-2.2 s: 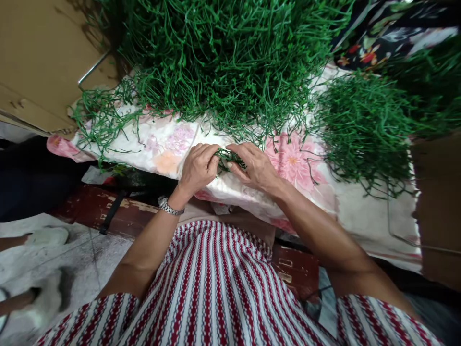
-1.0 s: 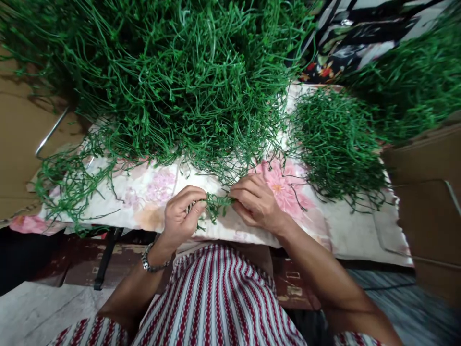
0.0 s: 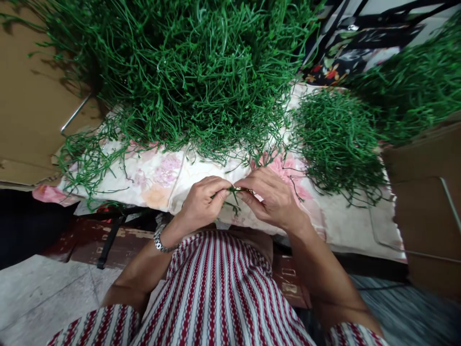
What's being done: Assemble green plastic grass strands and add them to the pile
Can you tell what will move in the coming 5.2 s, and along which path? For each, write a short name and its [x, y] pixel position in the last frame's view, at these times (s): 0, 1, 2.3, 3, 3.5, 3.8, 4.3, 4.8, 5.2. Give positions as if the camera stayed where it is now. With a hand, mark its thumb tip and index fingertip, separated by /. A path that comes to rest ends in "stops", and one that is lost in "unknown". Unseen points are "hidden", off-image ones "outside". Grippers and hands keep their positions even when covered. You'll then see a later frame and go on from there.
green plastic grass sprig: [233, 195] [235, 181] [240, 186] [237, 191] [245, 188] [243, 184] [247, 190] [247, 228] [250, 244]
left hand: [227, 190]/[233, 192] [229, 176]/[237, 180] [240, 179]/[240, 183] [236, 194]/[232, 201] [236, 194]/[236, 201] [234, 186]/[236, 191] [240, 193]/[240, 199] [231, 238]/[221, 243] [223, 253]/[207, 261]
right hand: [239, 194]/[235, 186] [259, 178]/[253, 174] [241, 187]/[241, 167] [239, 199]/[242, 206] [251, 200]/[244, 203] [274, 218]/[273, 212] [243, 198]/[243, 201] [249, 238]/[244, 248] [271, 261]/[271, 274]

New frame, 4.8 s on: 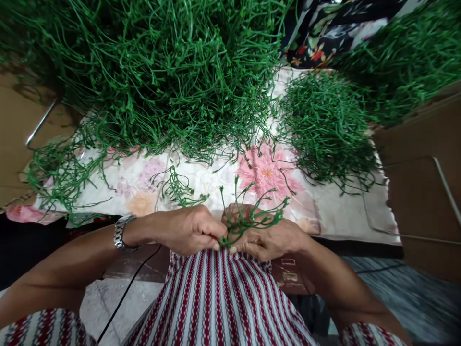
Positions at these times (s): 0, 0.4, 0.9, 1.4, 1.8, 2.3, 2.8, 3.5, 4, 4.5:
green plastic grass sprig: [234, 231] [236, 249] [220, 171] [225, 178] [222, 174] [228, 176] [212, 173] [224, 172] [224, 180] [220, 167]
handful of green plastic grass tufts: hidden hidden [260, 183] [237, 191] [233, 185] [235, 198] [237, 227] [244, 185] [235, 196] [339, 178]
left hand: [218, 244]/[207, 251] [207, 263]/[189, 274] [223, 172]/[220, 176] [228, 179]/[225, 183] [231, 169]/[225, 172] [236, 178]/[224, 180] [222, 165]/[213, 169] [233, 164]/[225, 169] [220, 156]/[210, 161] [221, 170]/[214, 178]
right hand: [235, 243]/[232, 253] [257, 268]/[260, 279] [246, 190]/[241, 175] [223, 193]/[229, 198] [224, 187]/[230, 195] [224, 199]/[221, 204] [230, 230]/[236, 232] [225, 193]/[232, 179] [228, 200]/[231, 208] [304, 176]/[299, 168]

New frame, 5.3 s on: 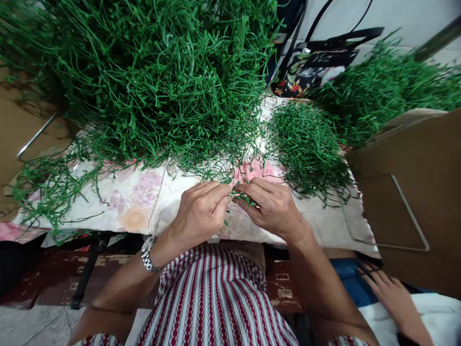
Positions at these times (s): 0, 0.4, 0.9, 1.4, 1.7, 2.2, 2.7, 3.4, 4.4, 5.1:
green plastic grass sprig: [228, 194] [224, 204] [224, 207] [229, 201] [228, 203] [224, 228] [229, 209] [231, 221] [232, 201] [234, 186]
handful of green plastic grass tufts: [246, 199] [247, 211] [269, 212] [246, 200] [242, 206] [249, 239] [244, 217] [246, 229] [241, 218] hidden
left hand: [229, 198]/[234, 198] [229, 209]/[224, 220] [217, 202]/[228, 202] [228, 200]/[232, 196] [232, 204]/[236, 208] [231, 231]/[230, 240] [235, 212]/[231, 219] [233, 223]/[221, 229] [230, 194]/[223, 204] [226, 188]/[227, 196]
right hand: [239, 197]/[236, 188] [241, 207]/[236, 207] [263, 209]/[261, 210] [230, 208]/[228, 195] [236, 209]/[228, 202] [248, 235]/[248, 242] [240, 217]/[235, 217] [245, 226]/[238, 227] [230, 218]/[234, 226] [376, 120]/[408, 84]

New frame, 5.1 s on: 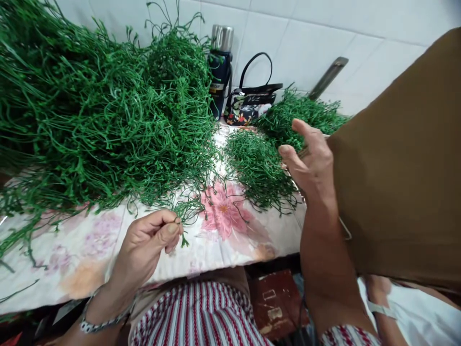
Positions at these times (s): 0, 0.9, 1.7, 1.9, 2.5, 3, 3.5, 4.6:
green plastic grass sprig: [183, 217] [189, 230] [186, 230] [188, 229] [190, 233] [193, 245] [186, 281] [172, 243]
left hand: [174, 222]/[177, 229] [188, 223]/[188, 228] [184, 229]/[184, 220] [182, 230]/[186, 230] [180, 232]/[190, 234] [167, 253]/[175, 261] [146, 287]/[153, 302] [172, 231]/[165, 234]
right hand: [280, 148]/[289, 125] [196, 220]/[188, 210] [190, 231]/[185, 222] [190, 230]/[187, 223] [184, 237]/[182, 226] [204, 248]/[202, 254] [224, 271]/[217, 284] [177, 244]/[183, 253]

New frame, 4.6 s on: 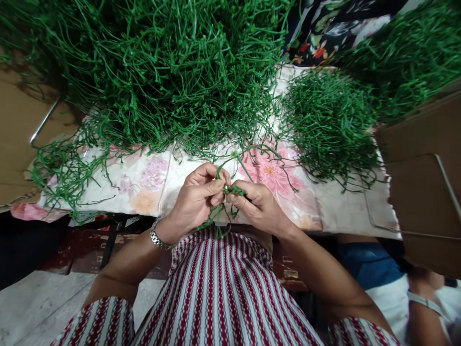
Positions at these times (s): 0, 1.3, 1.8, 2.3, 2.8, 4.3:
green plastic grass sprig: [225, 192] [226, 206] [187, 167] [221, 182] [225, 181] [226, 189]
handful of green plastic grass tufts: [238, 191] [253, 212] [278, 225] [445, 61] hidden hidden
left hand: [228, 181]/[218, 182] [229, 193]/[220, 195] [189, 164]/[184, 177] [214, 168]/[209, 169] [220, 169]/[217, 170] [219, 187]/[222, 190]
right hand: [229, 195]/[232, 204] [245, 216]/[243, 223] [283, 217]/[274, 228] [389, 90]/[393, 82] [235, 197]/[227, 176] [233, 199]/[239, 175]

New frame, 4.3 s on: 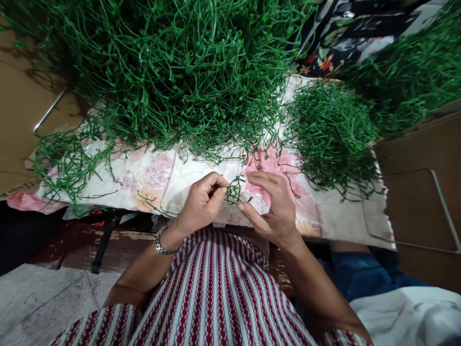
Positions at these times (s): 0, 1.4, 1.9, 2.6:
green plastic grass sprig: [232, 191] [208, 199] [225, 194] [206, 224]
small green plastic grass tuft: hidden [276, 212] [241, 197] [264, 224]
left hand: [224, 189]/[227, 192] [209, 200]/[211, 209] [230, 192]/[231, 195] [224, 214]/[220, 223]
right hand: [238, 202]/[247, 178] [269, 211]/[267, 212] [227, 200]/[229, 197] [252, 226]/[254, 235]

